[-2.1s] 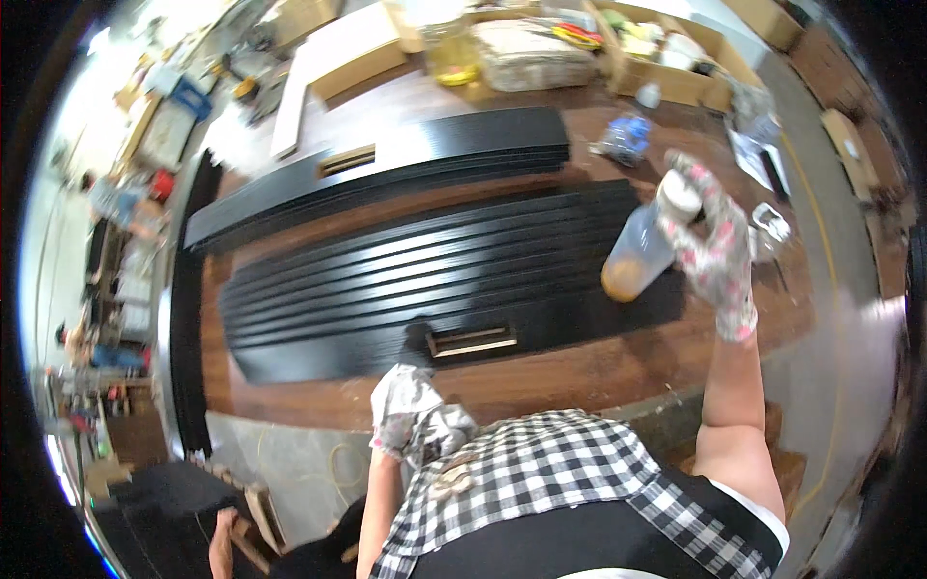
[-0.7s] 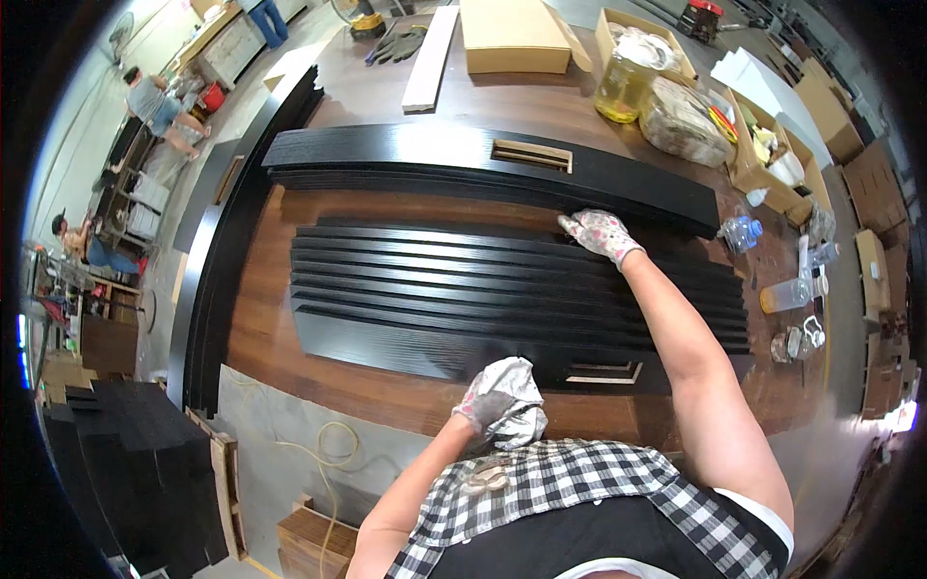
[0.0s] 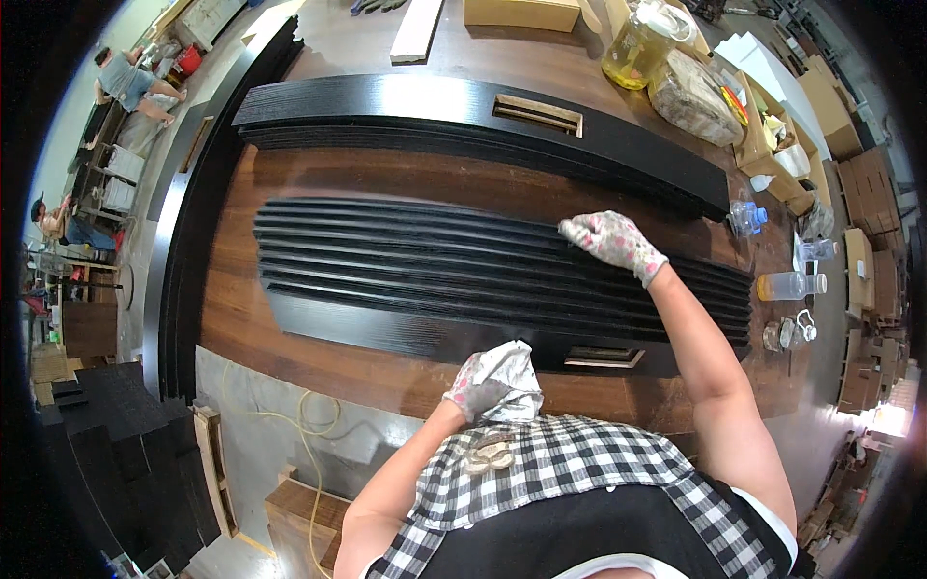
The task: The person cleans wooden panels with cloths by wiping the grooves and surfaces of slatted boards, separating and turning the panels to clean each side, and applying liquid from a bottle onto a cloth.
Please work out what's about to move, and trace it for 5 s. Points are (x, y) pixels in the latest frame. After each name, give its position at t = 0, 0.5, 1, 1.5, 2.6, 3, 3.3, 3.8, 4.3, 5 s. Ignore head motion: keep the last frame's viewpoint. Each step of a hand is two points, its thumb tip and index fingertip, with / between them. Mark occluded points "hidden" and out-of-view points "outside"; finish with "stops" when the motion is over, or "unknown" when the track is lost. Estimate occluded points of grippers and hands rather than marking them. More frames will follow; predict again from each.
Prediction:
white wiping cloth: (507, 382) (512, 401) (516, 359) (312, 243) (576, 301) (530, 305) (515, 316) (557, 313) (621, 324) (737, 334)
stack of long black wooden panels: (500, 282) (505, 317) (492, 295) (481, 300) (507, 297) (537, 300) (546, 294) (567, 298) (612, 304) (608, 308)
left hand: (514, 379)/(525, 357) (516, 397)/(523, 389) (529, 353)/(527, 309) (308, 261)/(283, 233) (548, 311)/(559, 248) (463, 340)/(470, 238) (456, 341)/(464, 242) (481, 340)/(512, 256) (502, 350)/(540, 263) (511, 349)/(547, 262)
right hand: (561, 227)/(573, 237) (579, 377)/(569, 290) (595, 353)/(578, 273) (600, 358)/(585, 283) (590, 348)/(588, 268) (583, 343)/(590, 266) (488, 312)/(498, 265) (571, 299)/(602, 261) (635, 310)/(663, 281) (742, 326)/(746, 319)

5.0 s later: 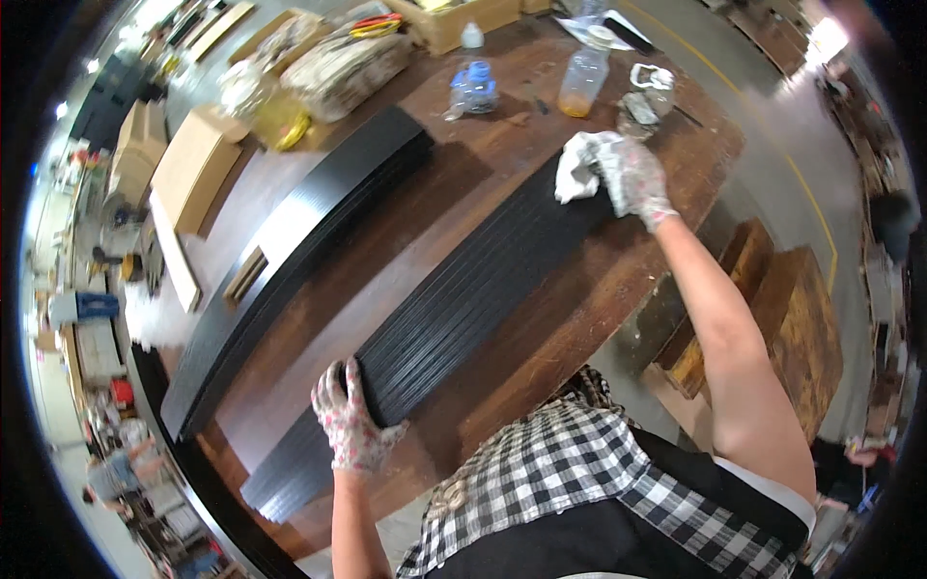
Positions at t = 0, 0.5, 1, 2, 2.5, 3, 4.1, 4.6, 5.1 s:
white wiping cloth: (600, 171) (569, 192) (579, 188) (574, 167) (500, 281) (418, 300) (558, 219) (418, 393) (313, 488)
stack of long black wooden panels: (449, 311) (426, 348) (418, 347) (401, 344) (351, 314) stops
black wooden panel with rectangular cutout: hidden hidden hidden (415, 403) (392, 401) (392, 401) (385, 396) (393, 427) (419, 404)
right hand: (587, 166)/(587, 153) (546, 216)/(536, 197) (579, 208)/(576, 182) (594, 174)/(590, 159) (524, 286)/(517, 271) (413, 353)/(402, 333) (569, 229)/(566, 213) (449, 320)/(440, 326) (482, 325)/(466, 313)

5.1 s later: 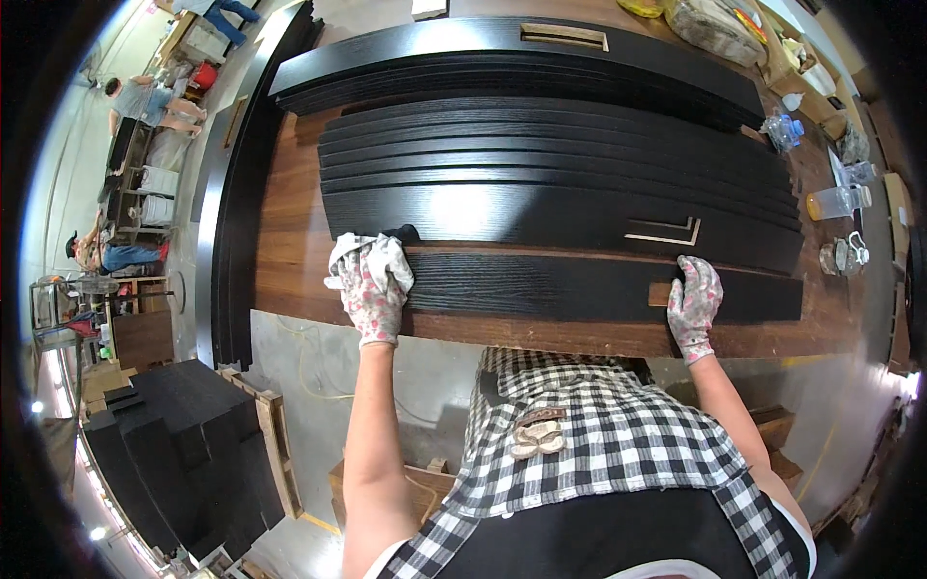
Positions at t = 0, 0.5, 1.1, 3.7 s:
white wiping cloth: (369, 263) (327, 283) (484, 259) (761, 315)
black wooden panel with rectangular cutout: (587, 287) (592, 286) (602, 282) (601, 307)
left hand: (397, 261)/(388, 242) (336, 256)/(329, 246) (495, 294)/(483, 236) (484, 340)/(487, 276)
right hand: (679, 282)/(683, 261) (673, 281)/(677, 257) (671, 302)/(660, 286) (740, 298)/(751, 294)

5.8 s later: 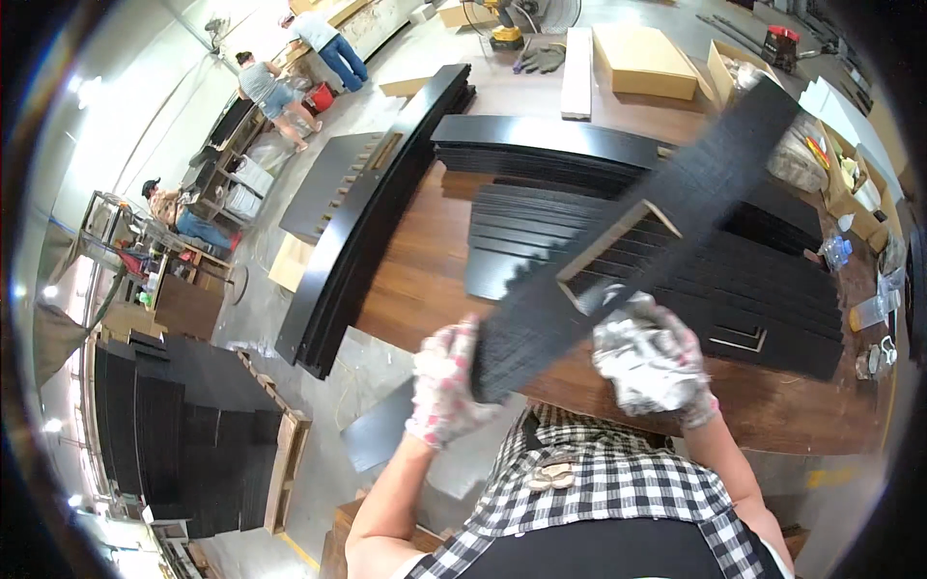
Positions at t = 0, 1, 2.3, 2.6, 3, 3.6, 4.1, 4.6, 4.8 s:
white wiping cloth: (640, 362) (620, 385) (819, 368) (821, 380) (809, 417) (773, 402) (624, 408) (562, 357) (514, 358)
black wooden panel with rectangular cutout: (572, 297) (401, 176) (453, 172) stops
black wooden panel with rectangular cutout: (666, 318) (666, 318) (713, 346) (702, 351) (670, 401) (683, 389) (670, 382) (660, 379) (656, 379)
left hand: (496, 398)/(467, 313) (388, 259)/(352, 224) (482, 297)/(477, 264) (468, 292)/(433, 270) (432, 321)/(418, 323) (482, 318)/(472, 294) (483, 314)/(476, 295) (461, 309)/(458, 292) (452, 312)/(448, 293)
right hand: (670, 333)/(648, 321) (666, 351)/(653, 343) (817, 358)/(825, 350) (829, 366)/(837, 359) (821, 406)/(827, 396) (770, 403)/(778, 383) (616, 412)/(631, 384) (548, 354)/(550, 336) (494, 365)/(493, 353)

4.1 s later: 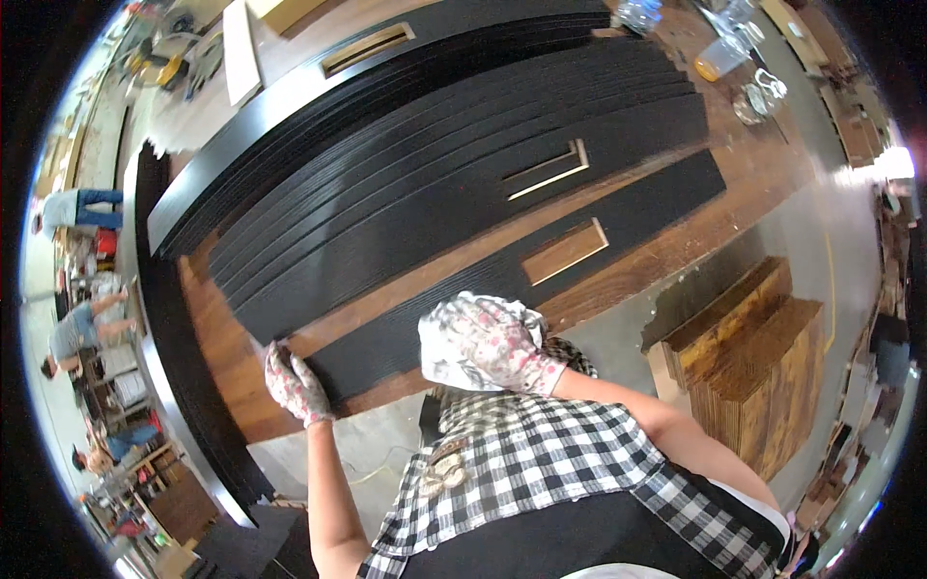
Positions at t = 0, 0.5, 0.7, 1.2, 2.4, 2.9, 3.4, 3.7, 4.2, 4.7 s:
white wiping cloth: (471, 342) (372, 346) (340, 377) (591, 260) (688, 211) (695, 198) (582, 253) (510, 273) (455, 298) (680, 197)
black wooden panel with rectangular cutout: (500, 282) (487, 286) (484, 288) (483, 272) (482, 293) (488, 287) (476, 289) (462, 295) (466, 290) (507, 295)
left hand: (289, 362)/(272, 350) (270, 376)/(261, 358) (265, 386)/(254, 369) (412, 321)/(404, 294) (468, 336)/(453, 282) (473, 328)/(463, 272) (483, 310)/(473, 266) (464, 337)/(464, 313) (325, 362)/(297, 356) (321, 383)/(304, 373)
right hand: (468, 350)/(459, 315) (357, 356)/(346, 337) (330, 398)/(322, 388) (571, 275)/(576, 248) (676, 175)/(680, 189) (682, 166)/(686, 174) (586, 226)/(578, 230) (500, 251)/(498, 239) (438, 308)/(430, 296) (682, 168)/(694, 157)

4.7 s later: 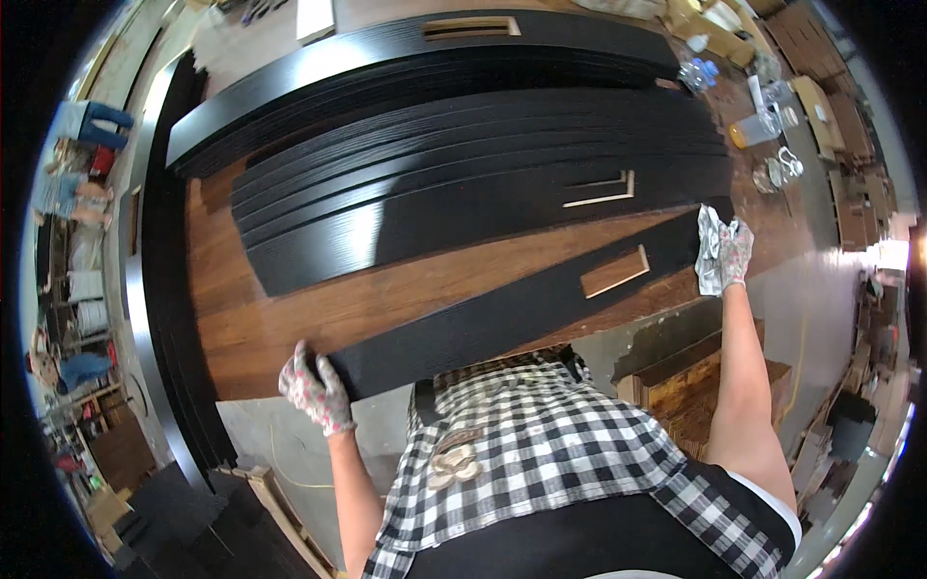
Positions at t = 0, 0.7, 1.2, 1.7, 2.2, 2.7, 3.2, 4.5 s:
white wiping cloth: (713, 250) (709, 258) (705, 271) (695, 263) (690, 264) (710, 258) (568, 266) (358, 294)
black wooden panel with rectangular cutout: (536, 304) (507, 326) (501, 277) (479, 285) (473, 300) (496, 294) (481, 288) (461, 293)
left hand: (318, 355)/(301, 341) (246, 381)/(256, 375) (221, 338)/(228, 319) (250, 312)/(255, 305) (236, 326)/(241, 321) (230, 318)/(238, 315) (248, 316)/(257, 317) (259, 315)/(291, 308)
right hand: (723, 224)/(735, 217) (718, 227)/(717, 228) (730, 248)/(725, 243) (704, 260)/(715, 242) (653, 262)/(672, 247) (691, 255)/(709, 232) (576, 265)/(575, 241) (376, 367)/(342, 340)

